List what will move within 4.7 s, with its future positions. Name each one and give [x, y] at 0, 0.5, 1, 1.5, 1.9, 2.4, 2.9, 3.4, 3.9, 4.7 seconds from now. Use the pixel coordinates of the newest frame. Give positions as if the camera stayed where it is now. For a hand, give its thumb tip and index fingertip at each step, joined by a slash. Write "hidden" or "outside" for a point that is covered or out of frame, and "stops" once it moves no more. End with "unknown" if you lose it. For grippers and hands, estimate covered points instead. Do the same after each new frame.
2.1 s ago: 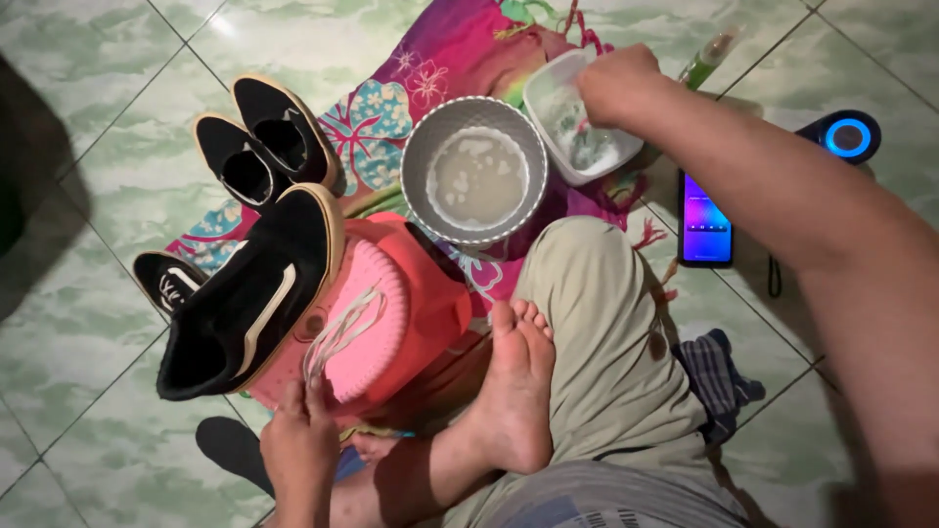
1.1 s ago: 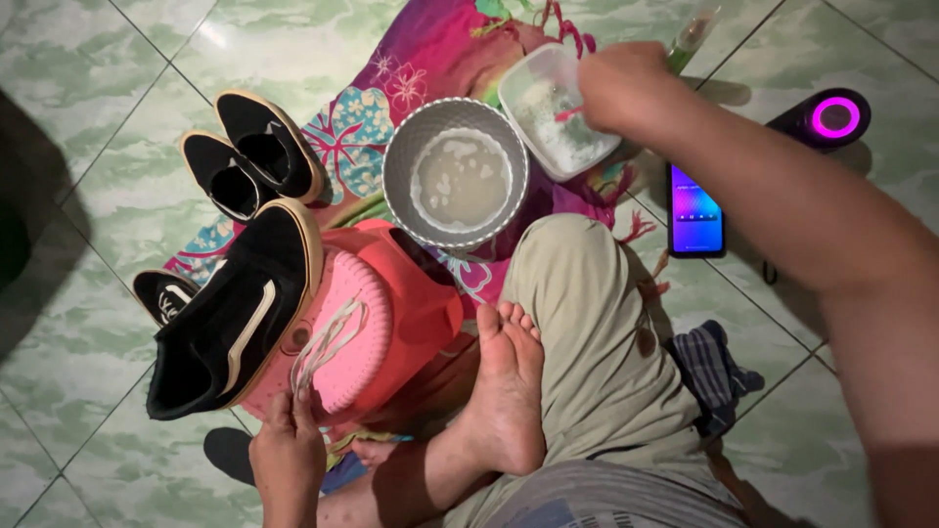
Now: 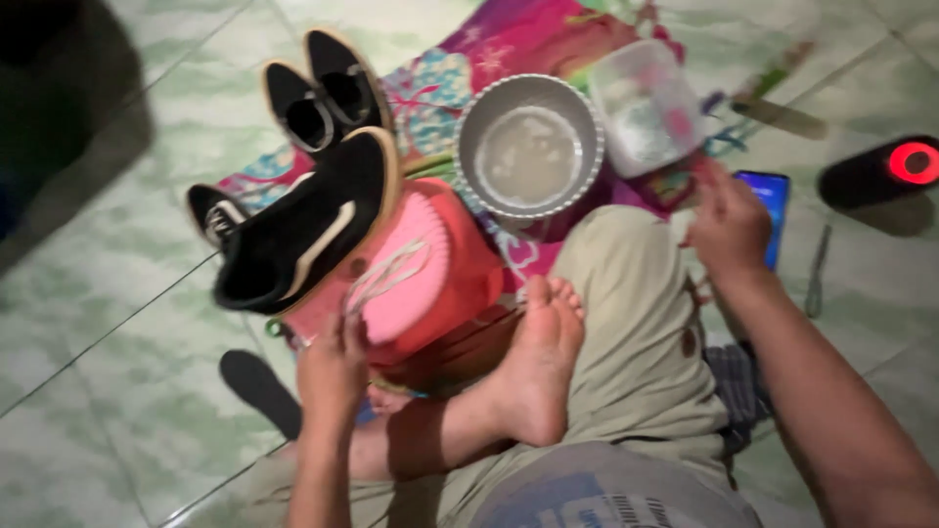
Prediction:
pink-red toothbrush: [693, 154] [418, 341] [422, 305] [473, 221] [414, 302] [402, 341] [437, 306] [458, 272] [402, 333] [479, 261]
white shoelace: [379, 279] [389, 301] [384, 299] [391, 294] [390, 310] [402, 289] [401, 285] [411, 311] [360, 320] [436, 322]
left hand: [354, 324]/[351, 322] [372, 335]/[385, 347] [375, 332]/[384, 343] [360, 353]/[362, 344] [363, 357]/[361, 335] [368, 347]/[363, 331] [371, 347]/[365, 328] [378, 355]/[384, 333] [398, 389]/[407, 374] [441, 352]/[442, 334]
right hand: [707, 192]/[708, 163] [466, 344]/[430, 331] [464, 323]/[428, 308] [504, 241]/[488, 227] [461, 324]/[417, 301] [458, 346]/[423, 331] [490, 321]/[447, 307] [481, 319]/[471, 287] [420, 391]/[416, 373] [432, 334]/[455, 319]

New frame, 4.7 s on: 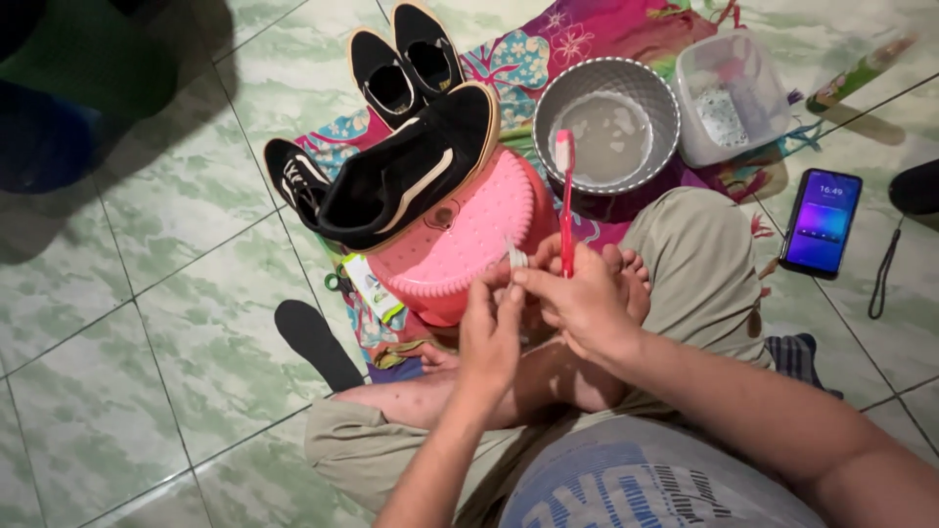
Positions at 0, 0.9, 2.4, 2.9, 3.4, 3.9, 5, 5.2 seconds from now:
pink-red toothbrush: [568, 205] [538, 210] [524, 229] [527, 233] [508, 251] [525, 236] [563, 189] [500, 269]
white shoelace: [516, 263] [481, 238] [476, 237] [475, 237] [478, 240] [482, 232] stops
left hand: [519, 290]/[518, 277] [466, 267]/[455, 277] [452, 271]/[455, 281] [450, 271]/[455, 283] [454, 266]/[463, 279] [456, 262]/[466, 275] [454, 270]/[463, 280] [453, 270]/[461, 280]
right hand: [513, 272]/[535, 261] [573, 244]/[541, 219] [571, 250]/[527, 227] [580, 249]/[534, 226] [559, 268]/[511, 240] [571, 266]/[530, 234] [594, 219]/[564, 192] [555, 280]/[511, 258]

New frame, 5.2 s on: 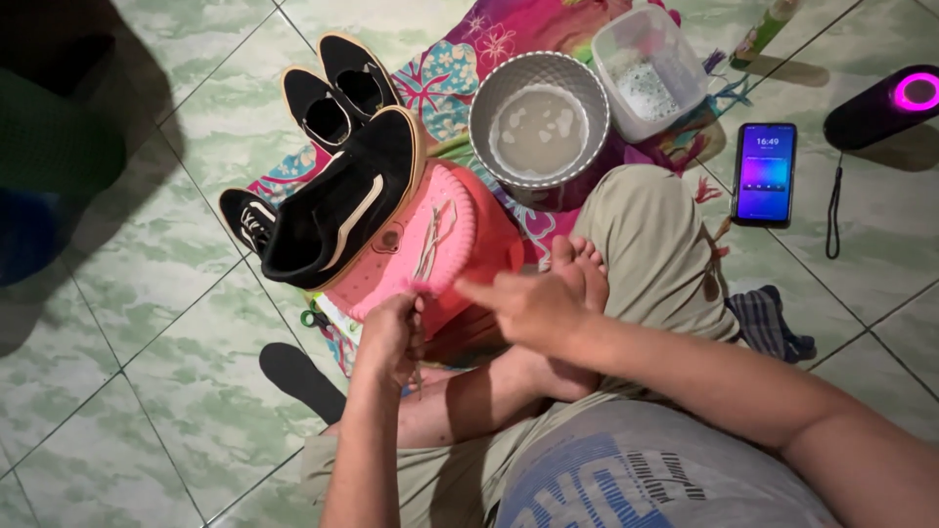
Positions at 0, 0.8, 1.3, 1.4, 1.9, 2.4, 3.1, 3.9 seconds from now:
pink-red toothbrush: [452, 290] [483, 238] [661, 118] [688, 84] [691, 86] [577, 155] [564, 162] [445, 274]
white shoelace: [427, 257] [424, 260] [411, 262] [409, 261] [400, 261] [406, 252] [418, 240] [410, 252]
left hand: [411, 297]/[420, 305] [406, 299]/[417, 313] [393, 304]/[406, 321] [393, 303]/[406, 319] [380, 297]/[400, 313] [392, 290]/[399, 310] [410, 293]/[411, 285] [388, 294]/[388, 290]
right hand: [508, 292]/[460, 277] [526, 258]/[495, 238] [672, 144]/[676, 127] [697, 118]/[699, 104] [705, 119]/[701, 98] [591, 162]/[589, 164] [575, 162]/[571, 153] [482, 290]/[453, 275]

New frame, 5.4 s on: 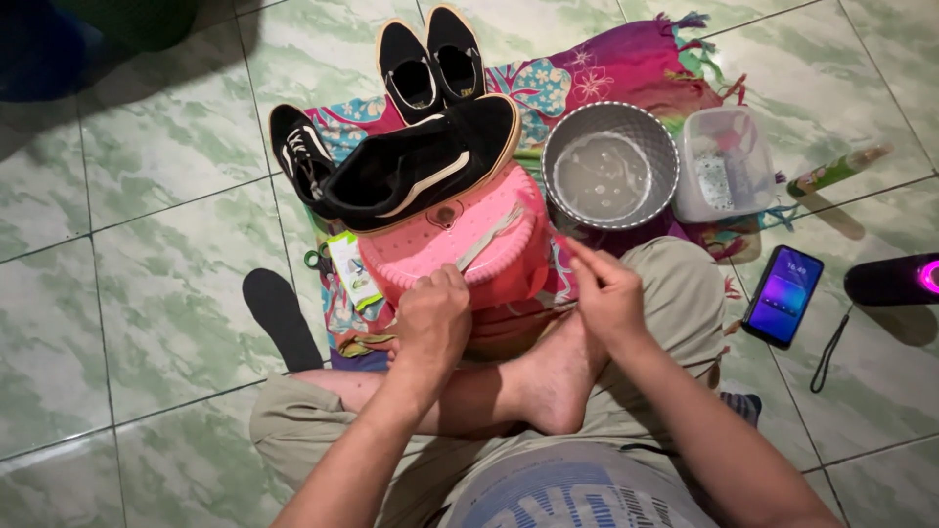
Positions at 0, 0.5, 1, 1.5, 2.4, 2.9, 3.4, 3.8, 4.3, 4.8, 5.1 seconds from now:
pink-red toothbrush: [556, 232] [512, 263] [572, 231] [544, 253] [622, 188] [640, 203] [568, 237] [563, 235] [539, 243] [583, 248] [542, 256]
right hand: [571, 264]/[565, 241] [543, 292]/[526, 274] [581, 266]/[572, 242] [569, 281]/[553, 256] [636, 207]/[631, 206] [636, 222]/[640, 223] [588, 276]/[573, 247] [583, 270]/[567, 241] [577, 277]/[553, 249] [589, 276]/[580, 262] [579, 287]/[554, 256]

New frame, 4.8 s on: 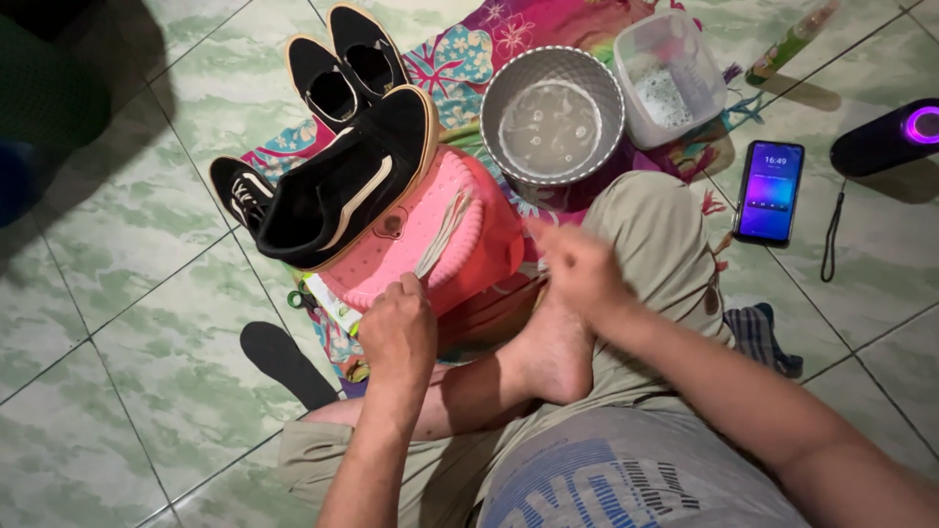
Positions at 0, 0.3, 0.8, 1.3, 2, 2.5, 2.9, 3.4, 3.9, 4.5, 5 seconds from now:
pink-red toothbrush: [525, 223] [485, 243] [474, 260] [519, 250] [548, 169] [462, 251] [489, 192] [528, 156] [491, 184] [495, 190] [490, 191]
white shoelace: [442, 235] [442, 238] [459, 271] [470, 285] [487, 228] [443, 233] [437, 238] [438, 238] [437, 227] [435, 241] [435, 249]
left hand: [407, 291]/[412, 296] [408, 292]/[412, 296] [427, 299]/[439, 290] [458, 313]/[435, 302] [466, 280]/[480, 290] [418, 276]/[430, 298] [421, 282]/[437, 294] [416, 286]/[432, 299] [416, 275]/[415, 289] [416, 285]/[425, 299] [407, 290]/[410, 305]
right hand: [539, 249]/[526, 238] [532, 263]/[495, 241] [480, 306]/[476, 258] [475, 300]/[471, 288] [481, 208]/[498, 203] [506, 273]/[473, 248] [529, 230]/[483, 199] [555, 193]/[520, 168] [526, 222]/[489, 193] [536, 225]/[498, 200] [535, 226]/[494, 209]

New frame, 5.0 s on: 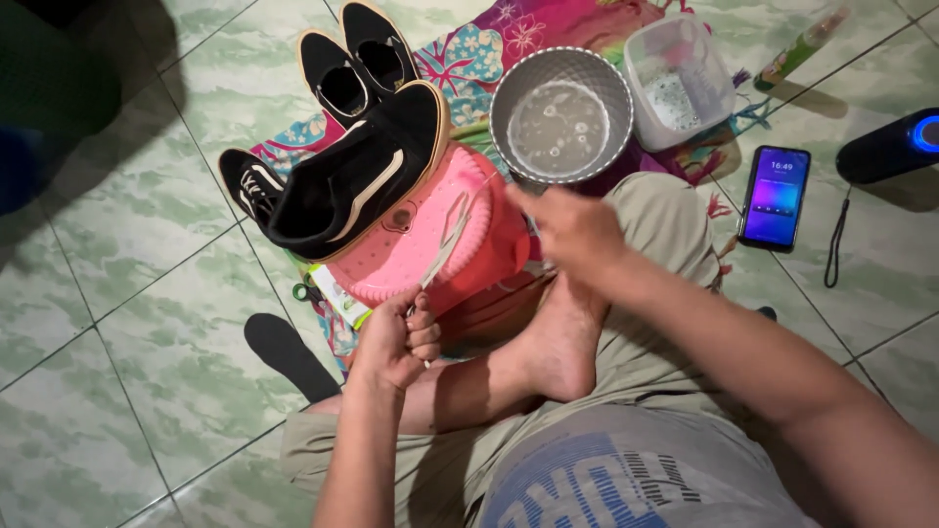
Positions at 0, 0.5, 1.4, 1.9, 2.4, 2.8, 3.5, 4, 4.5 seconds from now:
pink-red toothbrush: [502, 191] [526, 190] [497, 220] [583, 141] [594, 147] [555, 172] [479, 257] [533, 166] [479, 253]
white shoelace: [445, 248] [442, 250] [441, 240] [495, 170] [476, 210] [461, 232] [435, 235] [435, 233] [444, 236]
left hand: [416, 288]/[419, 303] [412, 288]/[415, 303] [414, 280]/[422, 292] [470, 161]/[471, 171] [424, 252]/[432, 245] [427, 265]/[416, 257] [422, 277]/[425, 285] [416, 284]/[416, 286] [415, 296]/[418, 277]
right hand: [546, 227]/[506, 208] [564, 228]/[527, 199] [541, 253]/[500, 216] [599, 147]/[603, 146] [608, 152]/[614, 158] [576, 209]/[566, 190] [520, 278]/[482, 257] [558, 188]/[541, 167] [522, 274]/[487, 253]

